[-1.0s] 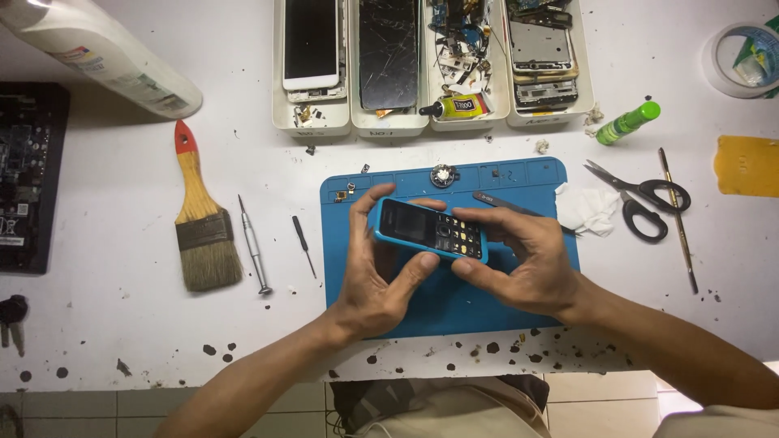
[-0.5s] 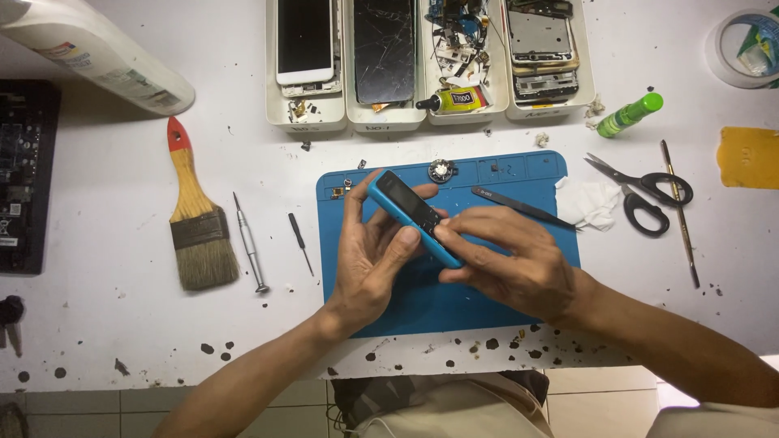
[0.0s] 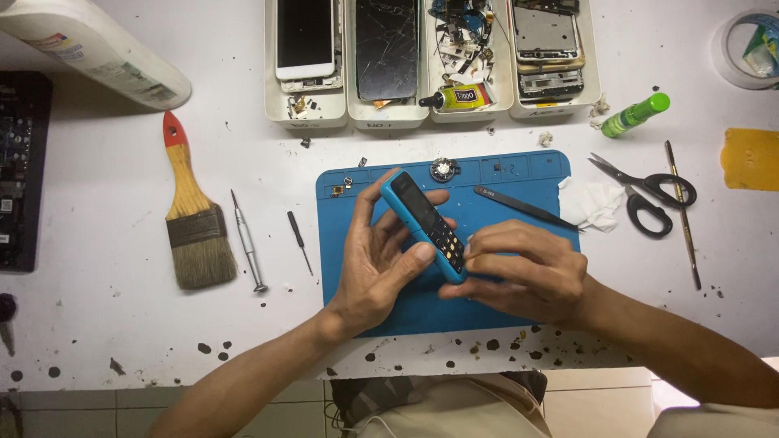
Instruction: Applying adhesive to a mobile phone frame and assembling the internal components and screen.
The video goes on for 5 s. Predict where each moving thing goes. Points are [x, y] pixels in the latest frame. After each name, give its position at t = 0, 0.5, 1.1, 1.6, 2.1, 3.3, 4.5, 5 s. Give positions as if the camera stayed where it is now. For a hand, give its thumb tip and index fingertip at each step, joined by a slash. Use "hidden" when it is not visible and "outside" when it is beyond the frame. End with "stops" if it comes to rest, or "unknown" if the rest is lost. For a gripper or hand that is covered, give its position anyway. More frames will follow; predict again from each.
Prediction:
blue keypad mobile phone: [425, 226] [424, 226] [435, 235] [437, 239] [440, 249] [450, 259] [445, 254] [443, 247]
left hand: [430, 253]/[399, 174] [429, 252]/[402, 176] [427, 252]/[424, 173] [436, 259]/[412, 166] [445, 264]/[437, 189] [458, 288]/[437, 205] [454, 280]/[432, 226] [441, 268]/[423, 225]
right hand: [449, 286]/[462, 267] [447, 281]/[449, 269] [514, 238]/[501, 207] [499, 229]/[483, 203] [485, 259]/[470, 224] [473, 284]/[469, 195] [476, 281]/[483, 210] [469, 270]/[476, 207]

